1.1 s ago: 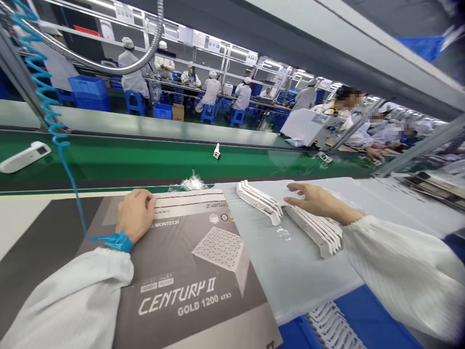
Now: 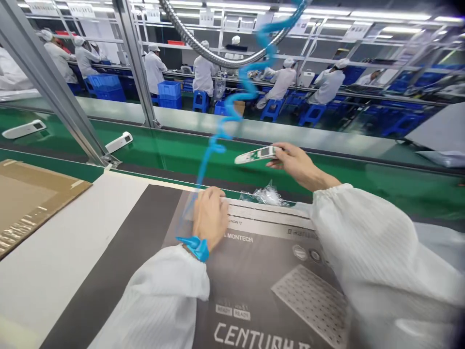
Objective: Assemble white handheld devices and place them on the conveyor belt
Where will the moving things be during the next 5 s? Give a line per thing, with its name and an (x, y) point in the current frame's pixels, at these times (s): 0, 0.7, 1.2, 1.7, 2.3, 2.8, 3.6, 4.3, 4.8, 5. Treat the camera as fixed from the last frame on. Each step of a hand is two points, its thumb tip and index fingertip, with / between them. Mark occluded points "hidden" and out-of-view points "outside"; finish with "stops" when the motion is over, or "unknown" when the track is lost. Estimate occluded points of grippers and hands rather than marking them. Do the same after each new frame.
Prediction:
white handheld device body: (256, 155) (243, 214) (225, 195) (230, 197) (233, 194) (251, 215) (294, 228) (242, 209) (205, 154) (186, 150)
white plastic device cover: (377, 256) (377, 256) (377, 256) (370, 243) (341, 228) (256, 228) (304, 239) (244, 206) (205, 151) (184, 148)
left hand: (226, 200)/(226, 197) (252, 228)/(256, 223) (236, 204)/(230, 209) (243, 205)/(236, 209) (244, 199)/(238, 203) (240, 217)/(240, 204) (260, 228)/(247, 220) (225, 200)/(218, 199) (188, 165)/(186, 166) (213, 189)/(209, 187)
right hand: (277, 151)/(269, 148) (270, 218)/(264, 222) (279, 196)/(280, 195) (385, 259)/(385, 267) (346, 237)/(340, 238) (260, 232)/(254, 218) (284, 200)/(273, 208) (271, 202)/(259, 200) (264, 209)/(260, 207) (266, 209)/(260, 208)

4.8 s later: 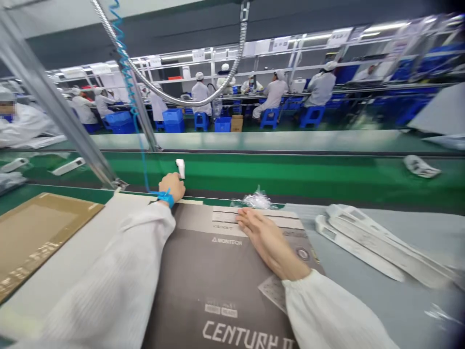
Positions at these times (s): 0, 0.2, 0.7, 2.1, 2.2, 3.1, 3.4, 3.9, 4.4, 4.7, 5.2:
white handheld device body: (180, 170) (150, 170) stops
white plastic device cover: (180, 168) (149, 169) stops
left hand: (180, 180)/(179, 181) (202, 199)/(200, 198) (217, 217)/(215, 214) (224, 221)/(223, 218) (224, 220)/(224, 218) (222, 220)/(224, 224) stops

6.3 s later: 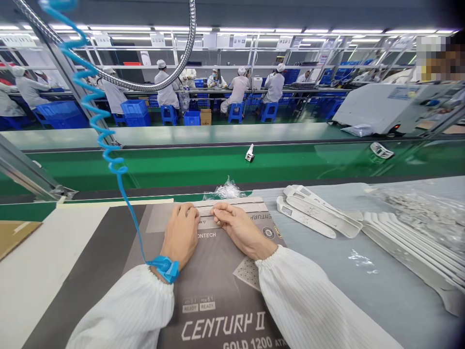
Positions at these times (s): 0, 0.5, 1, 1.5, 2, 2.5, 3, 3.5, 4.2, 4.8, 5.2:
white handheld device body: (250, 153) (250, 153) (250, 153) (250, 153) (250, 153) (180, 163) (149, 228) (154, 222) (134, 209) (145, 209) (172, 205)
white plastic device cover: (306, 219) (306, 219) (306, 219) (306, 219) (306, 219) (306, 219) (306, 219) (306, 219) (306, 219) (249, 217) (202, 214)
left hand: (197, 216)/(199, 219) (197, 217)/(199, 219) (197, 216)/(200, 219) (197, 216)/(200, 219) (202, 222)/(206, 222) (190, 212)/(194, 210) (206, 214)/(207, 211) (202, 215)/(205, 211) (179, 201)/(182, 209) (187, 199)/(189, 203) (198, 205)/(199, 196)
right hand: (213, 211)/(214, 210) (213, 211)/(214, 210) (213, 210)/(214, 209) (213, 210)/(214, 209) (221, 168)/(224, 168) (203, 162)/(207, 157) (215, 196)/(211, 191) (210, 206)/(211, 210) (228, 192)/(230, 197) unknown

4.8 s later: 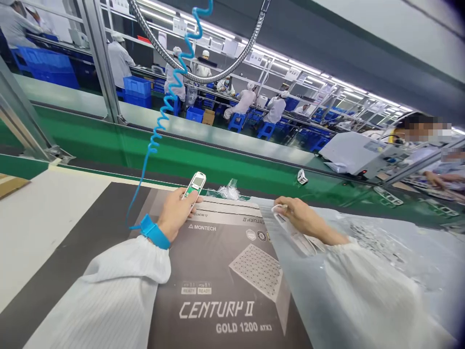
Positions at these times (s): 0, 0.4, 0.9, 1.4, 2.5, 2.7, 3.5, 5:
white handheld device body: (194, 187) (211, 191) (240, 210) (231, 202) (164, 151) (88, 134) stops
white handheld device body: (302, 177) (302, 177) (302, 177) (302, 177) (302, 177) (302, 177) (260, 165) (185, 184)
white plastic device cover: (256, 218) (219, 206) (243, 215) (236, 204) (163, 148) (87, 132) stops
left hand: (200, 189)/(198, 194) (210, 197)/(209, 190) (234, 225)/(228, 210) (227, 210)/(221, 193) (155, 168)/(154, 161) (174, 181)/(170, 178) (191, 199)/(192, 193) (186, 188)/(189, 196)

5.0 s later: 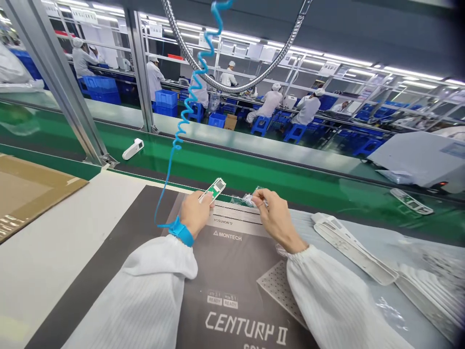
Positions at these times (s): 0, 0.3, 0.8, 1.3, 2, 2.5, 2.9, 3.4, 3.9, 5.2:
white handheld device body: (213, 191) (228, 201) (222, 185) (235, 188) (227, 186) (220, 194) (219, 193) (222, 192) (229, 192) (287, 230)
white plastic device cover: (354, 250) (354, 250) (354, 250) (337, 233) (362, 247) (362, 247) (362, 247) (358, 247) (329, 227) (292, 236)
left hand: (212, 194)/(214, 203) (223, 203)/(225, 207) (210, 187)/(209, 196) (229, 188)/(224, 198) (228, 189)/(222, 193) (218, 203)/(217, 203) (217, 201)/(216, 200) (223, 194)/(218, 196) (221, 188)/(221, 196) (267, 244)/(255, 230)
right hand: (253, 198)/(251, 203) (241, 195)/(240, 198) (259, 203)/(258, 200) (335, 228)/(338, 238) (261, 200)/(259, 201) (286, 229)/(283, 224) (336, 257)/(331, 255) (382, 268)/(384, 272) (333, 215)/(331, 217) (286, 204)/(271, 214)

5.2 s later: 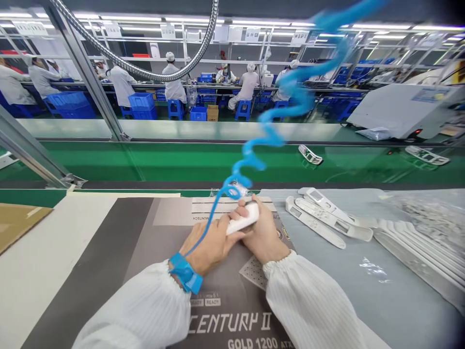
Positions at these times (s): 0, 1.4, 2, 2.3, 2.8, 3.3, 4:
white handheld device body: (243, 219) (143, 160) (129, 162) stops
white plastic device cover: (243, 225) (143, 158) (128, 160) stops
left hand: (242, 233)/(233, 221) (147, 174)/(144, 167) (197, 209)/(199, 206) (200, 210)/(201, 207) (200, 211)/(200, 207) (209, 213)/(211, 215) (197, 209)/(200, 210)
right hand: (256, 188)/(243, 202) (222, 204)/(221, 200) (218, 214)/(222, 203) (219, 214)/(222, 204) (217, 213)/(220, 204) (179, 250)/(176, 251) (207, 224)/(205, 230)

